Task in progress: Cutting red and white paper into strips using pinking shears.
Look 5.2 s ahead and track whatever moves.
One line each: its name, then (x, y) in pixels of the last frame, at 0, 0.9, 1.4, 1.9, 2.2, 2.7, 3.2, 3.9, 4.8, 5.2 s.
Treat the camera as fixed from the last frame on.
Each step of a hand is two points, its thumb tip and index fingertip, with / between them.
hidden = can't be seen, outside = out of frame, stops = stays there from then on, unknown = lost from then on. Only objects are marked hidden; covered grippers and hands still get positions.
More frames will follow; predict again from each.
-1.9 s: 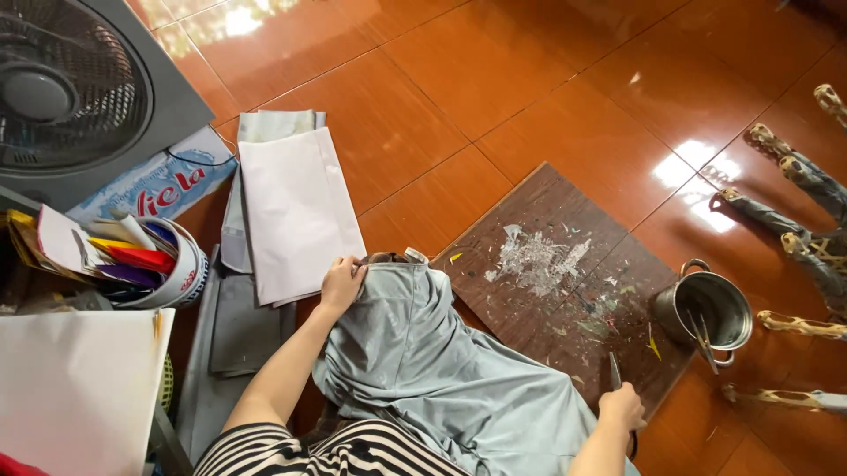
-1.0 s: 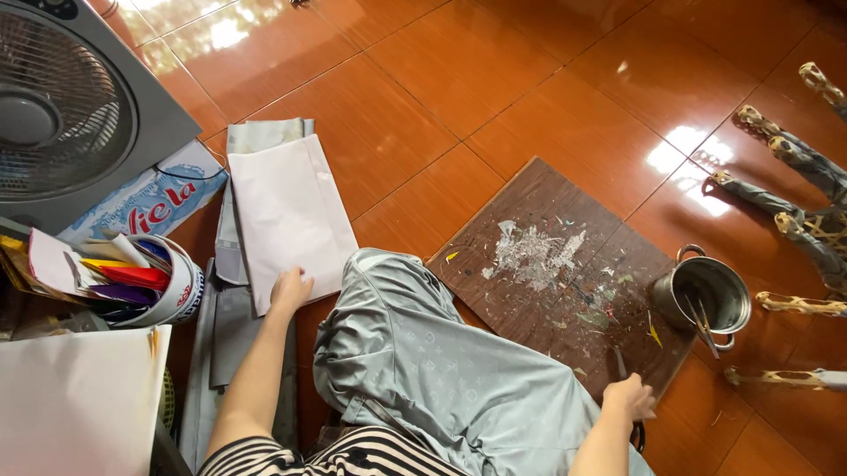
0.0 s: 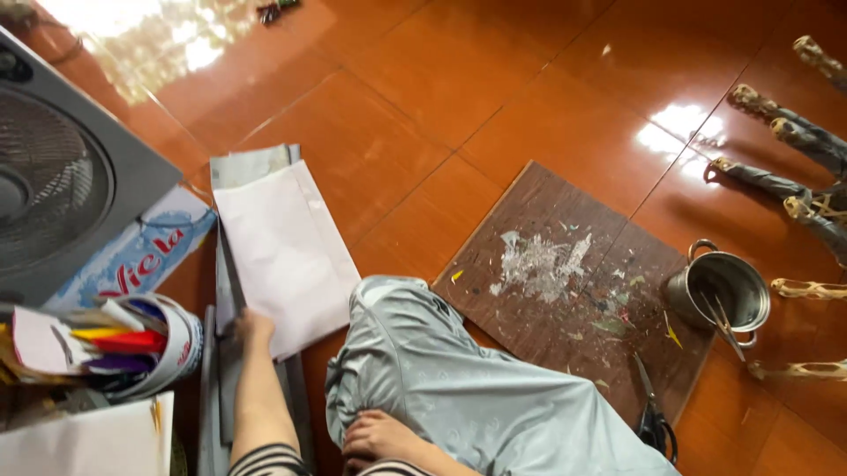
red and white paper sheet: (285, 258) (303, 226) (450, 227) (520, 301) (532, 280) (572, 243) (566, 243) (549, 247) (552, 250) (543, 261)
left hand: (266, 311)/(251, 306) (264, 255)/(269, 232) (385, 227)/(393, 203) (494, 347)/(492, 307) (498, 336)/(501, 309) (518, 175)/(529, 174) (515, 180)/(526, 164) (422, 267)/(419, 265) (437, 261)/(434, 257) (436, 265)/(434, 270)
right hand: (348, 467)/(344, 455) (347, 464)/(340, 454) (519, 342)/(511, 328) (523, 328)/(507, 319) (528, 312)/(510, 301) (536, 300)/(533, 293) (461, 318)/(455, 314) (589, 379)/(590, 377) (600, 365)/(597, 371) (603, 372)/(600, 376)

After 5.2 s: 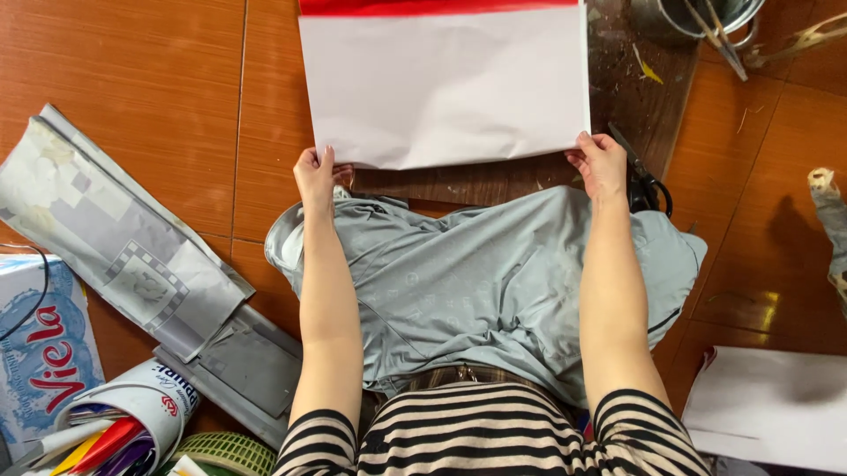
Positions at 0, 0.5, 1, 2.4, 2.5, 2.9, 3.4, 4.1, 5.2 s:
red and white paper sheet: (445, 59) (449, 64) (448, 67) (394, 31) (386, 29) (389, 42) (403, 41) (397, 31) (413, 5)
left hand: (328, 144)/(331, 151) (337, 150)/(328, 158) (333, 152)/(325, 160) (411, 170)/(403, 130) (411, 171)/(404, 131) (410, 169)/(410, 134) (390, 171)/(370, 141) (351, 161)/(298, 152) (435, 131)/(423, 89)
right hand: (582, 130)/(580, 137) (572, 139)/(576, 148) (567, 145)/(576, 152) (529, 145)/(545, 137) (500, 154)/(507, 137) (408, 202)/(404, 173) (478, 185)/(475, 168) (507, 174)/(528, 153) outside

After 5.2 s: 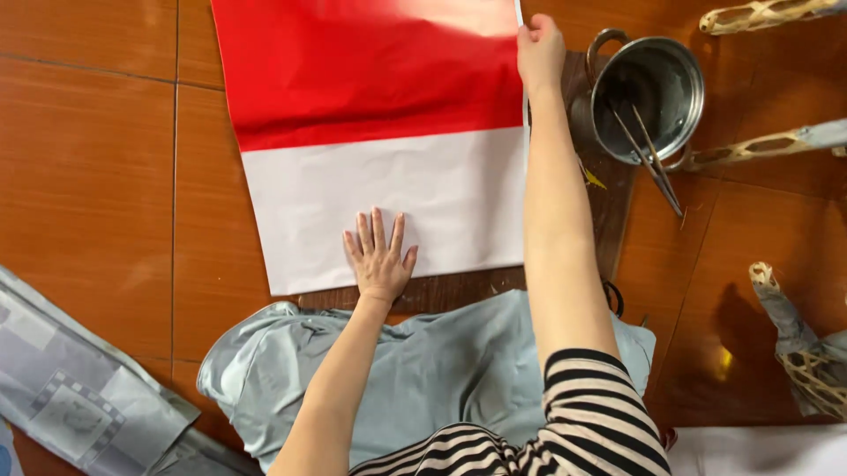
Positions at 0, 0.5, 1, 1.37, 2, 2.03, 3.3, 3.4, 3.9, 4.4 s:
red and white paper sheet: (384, 139) (389, 147) (407, 189) (405, 254) (409, 270) (409, 270) (404, 272) (401, 269) (405, 255) (404, 262)
left hand: (413, 246)/(399, 212) (411, 246)/(399, 211) (411, 235)/(400, 202) (397, 271)/(389, 242) (371, 320)/(375, 325) (371, 319)/(375, 325) (398, 299)/(388, 298) (421, 267)/(412, 245) (439, 233)/(431, 199) (421, 235)/(411, 203)

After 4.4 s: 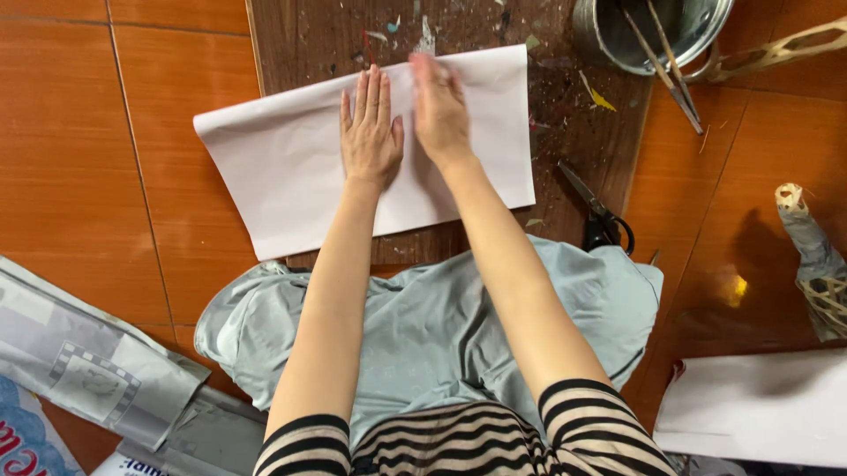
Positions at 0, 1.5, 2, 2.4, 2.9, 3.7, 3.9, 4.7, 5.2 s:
black-handled pinking shears: (598, 213) (598, 213) (598, 213) (598, 213) (598, 213) (598, 213) (613, 191) (577, 245) (375, 312)
red and white paper sheet: (377, 148) (398, 122) (389, 129) (408, 138) (427, 121) (439, 176) (437, 148) (439, 173) (436, 170)
red-handled scissors: hidden hidden (693, 360) (693, 360) (693, 360) (552, 182) (558, 146) stops
left hand: (395, 113)/(379, 70) (282, 191)/(237, 187) (292, 227)/(275, 204) (309, 232)/(297, 208) (324, 221)/(312, 195) (347, 238)/(340, 214) (338, 220)/(333, 198) (357, 230)/(348, 203) (354, 230)/(344, 207)
right hand: (425, 84)/(427, 46) (483, 150)/(491, 113) (501, 163)/(522, 130) (629, 198)/(632, 193) (630, 265)/(650, 255) (571, 173)/(576, 156) (616, 178)/(621, 164) (581, 268)/(588, 241) (380, 315)/(377, 308)

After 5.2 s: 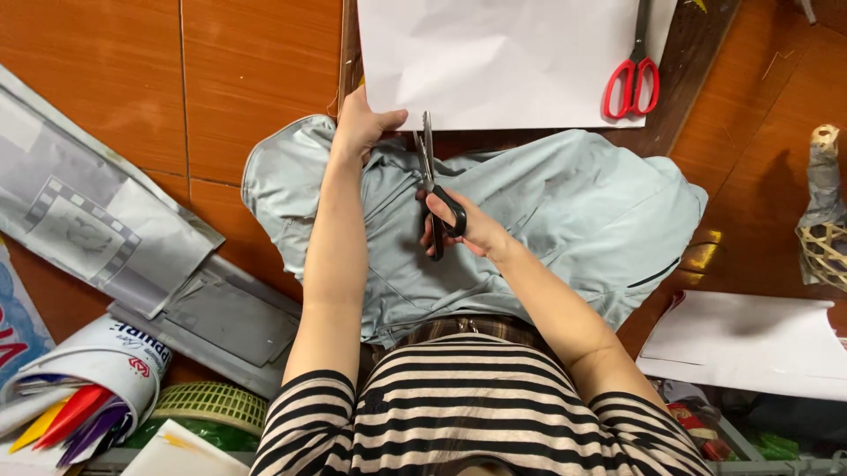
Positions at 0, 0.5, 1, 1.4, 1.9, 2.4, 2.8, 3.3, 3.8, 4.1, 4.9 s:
black-handled pinking shears: (430, 189) (421, 157) (420, 166) (416, 144) (408, 122) (401, 94) (395, 93) (391, 59) (387, 5) outside outside
red and white paper sheet: (510, 56) (508, 49) (511, 47) (516, 42) (510, 36) (504, 40) (506, 33) (511, 32) (505, 25) (506, 24) (510, 17)
left hand: (405, 113)/(395, 86) (405, 108)/(396, 79) (402, 104)/(380, 59) (401, 99)/(369, 37) (390, 90)/(344, 24) (389, 91)/(344, 28) (385, 88)/(342, 26) (377, 89)/(346, 21) (380, 86)/(347, 16) (388, 85)/(352, 15) (382, 61)/outside
right hand: (431, 198)/(417, 201) (412, 170)/(407, 178) (404, 186)/(410, 190) (397, 159)/(400, 161) (394, 138)/(396, 147) (397, 114)/(406, 81) (382, 109)/(398, 66) (379, 84)/(406, 32) (376, 49)/(405, 3) (378, 25)/outside outside

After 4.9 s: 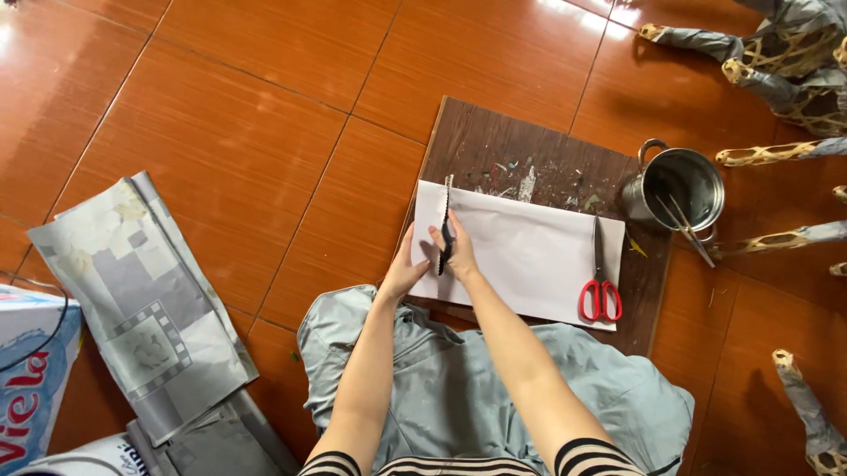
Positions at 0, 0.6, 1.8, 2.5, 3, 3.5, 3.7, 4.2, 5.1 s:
black-handled pinking shears: (446, 227) (444, 228) (488, 402) (481, 379) (480, 360) (477, 365) (479, 345) (472, 343) (476, 335)
red and white paper sheet: (516, 254) (519, 265) (541, 267) (534, 291) (537, 293) (536, 292) (537, 288) (537, 281) (540, 281)
white zigzag-edged paper strip: hidden (424, 249) (362, 264) stops
left hand: (428, 265)/(415, 222) (425, 271)/(411, 227) (449, 302)/(442, 297) (458, 313)/(452, 309) (462, 319)/(457, 310) (463, 322)/(452, 296) (463, 323)/(451, 294) (467, 300)/(447, 267) (467, 299)/(451, 256)
right hand: (430, 228)/(445, 207) (427, 231)/(446, 206) (491, 414)/(490, 378) (485, 386)/(481, 361) (477, 367)/(475, 342) (468, 372)/(474, 342) (473, 351)/(471, 330) (463, 354)/(474, 328) (463, 342)/(476, 316)

